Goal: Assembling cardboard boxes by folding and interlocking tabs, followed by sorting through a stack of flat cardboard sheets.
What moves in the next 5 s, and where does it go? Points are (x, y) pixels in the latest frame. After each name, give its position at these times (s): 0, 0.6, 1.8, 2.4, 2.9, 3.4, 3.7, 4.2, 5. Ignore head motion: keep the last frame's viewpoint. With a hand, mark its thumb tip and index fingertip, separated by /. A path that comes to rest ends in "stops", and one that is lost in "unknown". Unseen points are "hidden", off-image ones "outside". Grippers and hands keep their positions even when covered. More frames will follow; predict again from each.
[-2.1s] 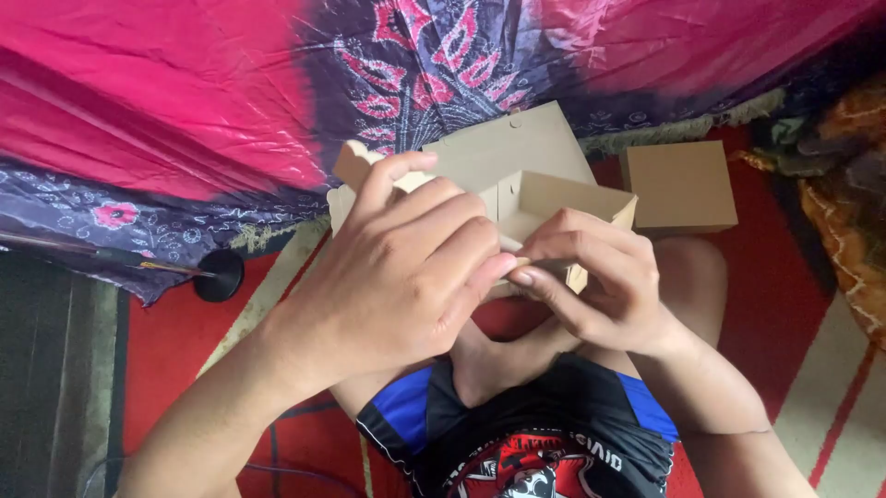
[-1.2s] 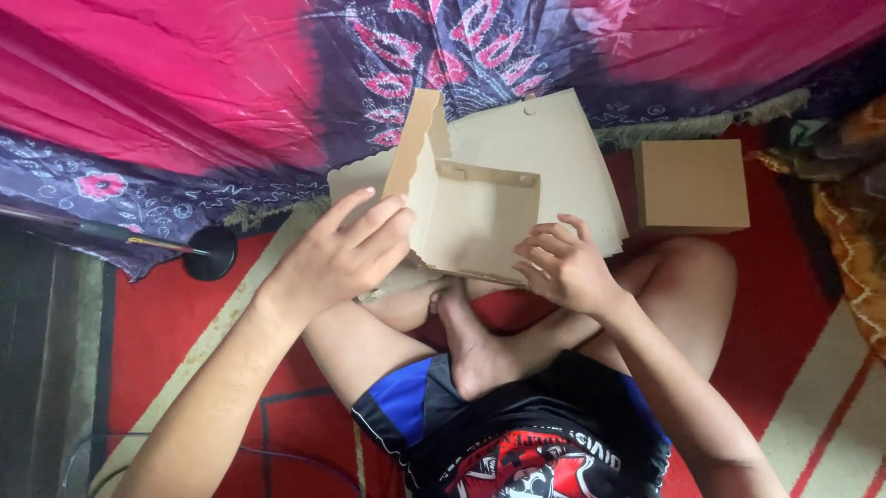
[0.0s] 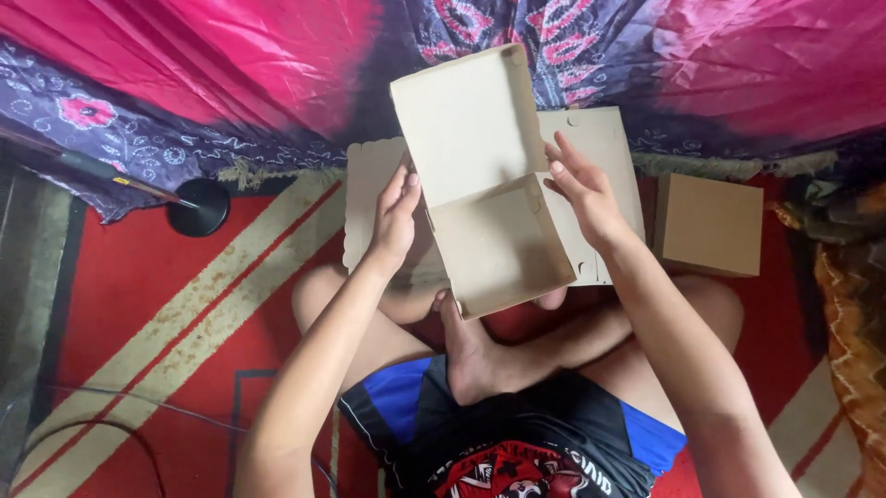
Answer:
brown cardboard box with scalloped lid: (482, 187) (500, 192) (502, 234) (503, 222) (502, 218) (499, 213) (504, 218) (540, 279) (555, 272)
left hand: (417, 172)/(410, 145) (426, 190)/(431, 141) (418, 222)/(427, 197) (462, 268)/(448, 278) (460, 253)/(410, 218) (475, 202)/(448, 172) (483, 216)/(447, 177) (521, 313)/(461, 232) (510, 331)/(497, 357)
right hand: (554, 162)/(558, 133) (564, 168)/(558, 135) (570, 222)/(564, 186) (562, 271)/(560, 262) (563, 263)/(578, 223) (525, 203)/(566, 157) (537, 208)/(562, 162) (570, 303)/(630, 239) (630, 317)/(675, 233)

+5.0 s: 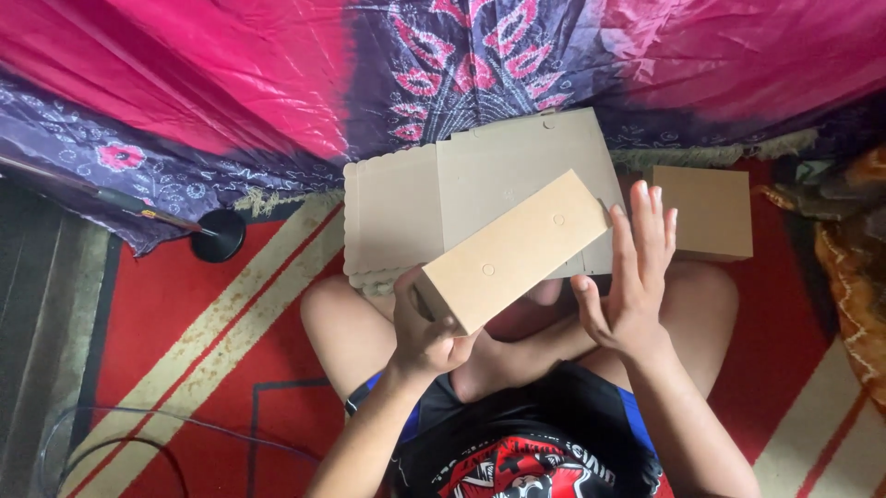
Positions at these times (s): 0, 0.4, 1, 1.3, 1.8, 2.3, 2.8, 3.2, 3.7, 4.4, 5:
brown cardboard box with scalloped lid: (512, 255) (501, 242) (474, 224) (472, 227) (482, 257) (459, 257) (414, 246) (430, 240) (513, 267) (492, 265) (469, 250)
left hand: (482, 316)/(458, 331) (467, 307)/(482, 304) (476, 306)/(484, 287) (463, 301)/(479, 287) (455, 317)/(422, 301) (443, 316)/(400, 277) (414, 293)/(349, 275) (406, 295)/(375, 279) (450, 295)/(369, 222) (469, 274)/(391, 201) (455, 270)/(360, 231)
right hand: (576, 285)/(610, 206) (482, 338)/(476, 305) (479, 287)/(493, 283) (492, 292)/(494, 288) (558, 237)/(557, 236) (541, 214)/(550, 199) (510, 234)/(511, 225) (522, 242)/(528, 216) (548, 236)/(541, 195) (551, 251)/(544, 237) (541, 229)/(552, 212)

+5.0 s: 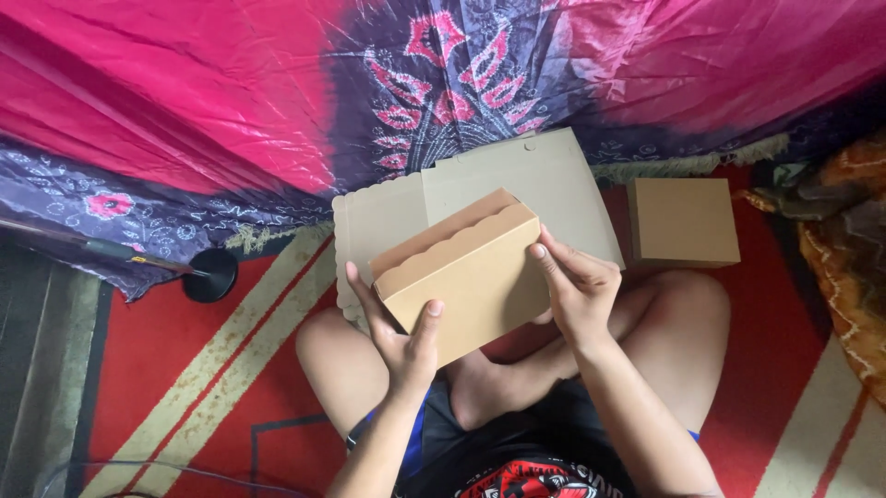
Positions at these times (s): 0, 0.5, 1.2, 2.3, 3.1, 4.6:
brown cardboard box with scalloped lid: (464, 277) (441, 273) (681, 195) (720, 188) (733, 190) (717, 199)
left hand: (451, 299)/(354, 265) (421, 286)/(337, 267) (634, 203)/(592, 168) (689, 198)/(662, 203) (703, 214)/(672, 213) (422, 333)/(419, 317)
right hand: (533, 251)/(543, 234) (531, 297)/(535, 285) (752, 257)/(760, 235) (779, 199)/(775, 204) (797, 190)/(799, 190) (595, 292)/(604, 262)

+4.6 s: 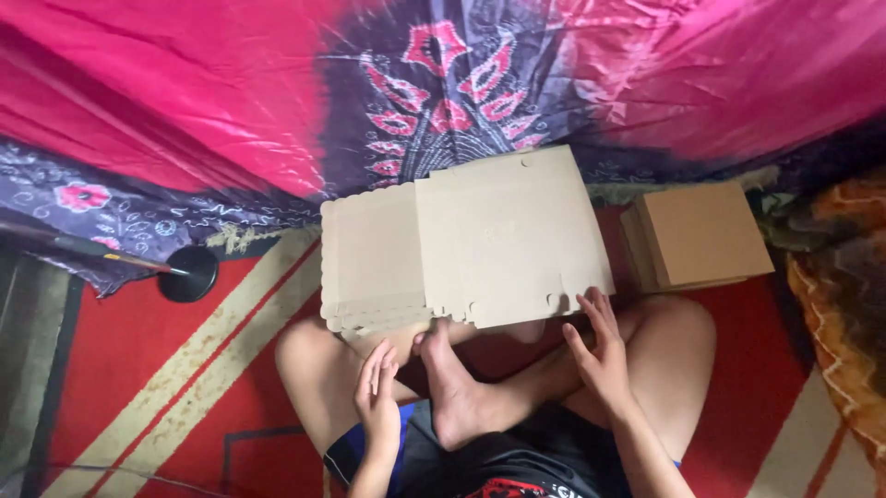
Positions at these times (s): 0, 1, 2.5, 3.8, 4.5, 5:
flat die-cut cardboard box blank: (464, 242) (464, 242) (443, 246) (486, 232) (482, 237) (449, 252)
left hand: (387, 364)/(385, 345) (337, 318)/(306, 314) (298, 319)/(292, 315) (467, 311)/(439, 269) (415, 296)/(414, 274) (428, 305)/(428, 320)
right hand: (567, 328)/(577, 297) (547, 295)/(570, 261) (578, 289)/(588, 273) (552, 308)/(564, 268) (518, 327)/(534, 275) (514, 324)/(517, 301)

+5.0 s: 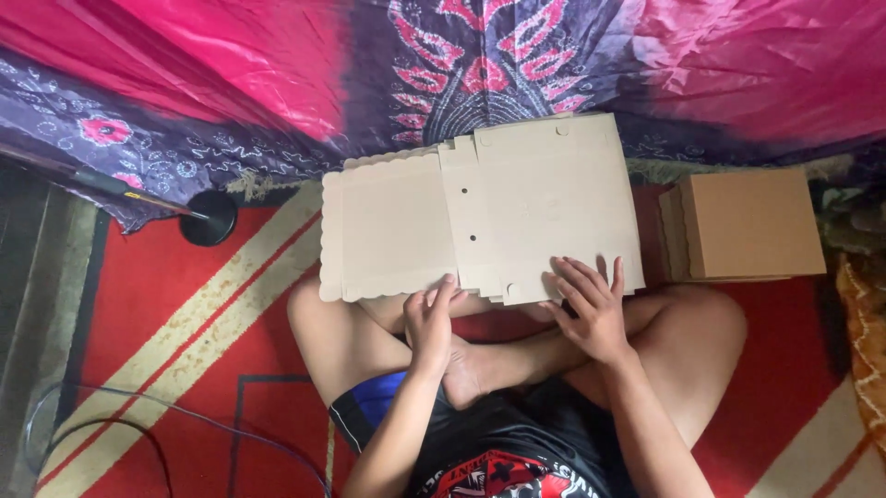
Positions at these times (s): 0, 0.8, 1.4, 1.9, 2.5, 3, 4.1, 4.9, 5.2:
flat die-cut cardboard box blank: (480, 219) (469, 237) (483, 246) (485, 238) (497, 235) (495, 235) (463, 233) (453, 223) (455, 222)
left hand: (454, 273)/(452, 288) (391, 283)/(385, 307) (458, 309)/(462, 311) (445, 293)/(448, 305) (411, 286)/(400, 284) (402, 284)/(397, 293) (408, 282)/(399, 293) (404, 282)/(407, 281) (425, 289)/(424, 291)
right hand: (542, 301)/(549, 277) (584, 276)/(596, 260) (664, 267)/(647, 240) (593, 273)/(596, 250) (655, 287)/(672, 236) (652, 287)/(661, 233) (608, 295)/(611, 251) (552, 295)/(550, 277) (552, 283)/(555, 272)

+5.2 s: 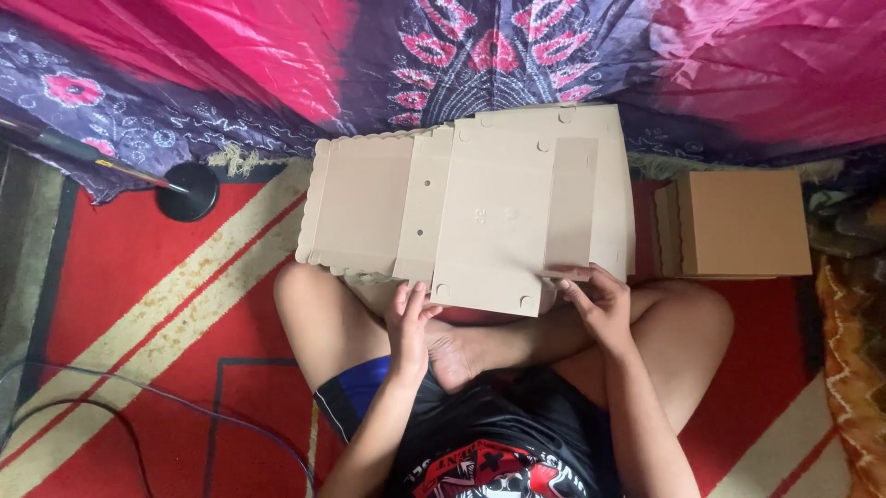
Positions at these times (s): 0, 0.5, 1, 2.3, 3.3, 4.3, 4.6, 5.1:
flat die-cut cardboard box blank: (454, 213) (457, 213) (454, 213) (456, 218) (460, 211) (405, 251) (397, 250) (431, 200)
left hand: (421, 281)/(419, 282) (453, 294)/(459, 299) (506, 309)/(503, 284) (505, 281)/(508, 259) (528, 292)/(522, 245) (414, 314)/(421, 326) (428, 307)/(429, 318) (470, 285)/(467, 245)
right hand: (551, 280)/(554, 269) (573, 270)/(597, 239) (576, 272)/(602, 234) (579, 266)/(582, 258) (584, 272)/(603, 239) (567, 295)/(550, 288) (554, 257)/(570, 212) (560, 237)/(559, 202)

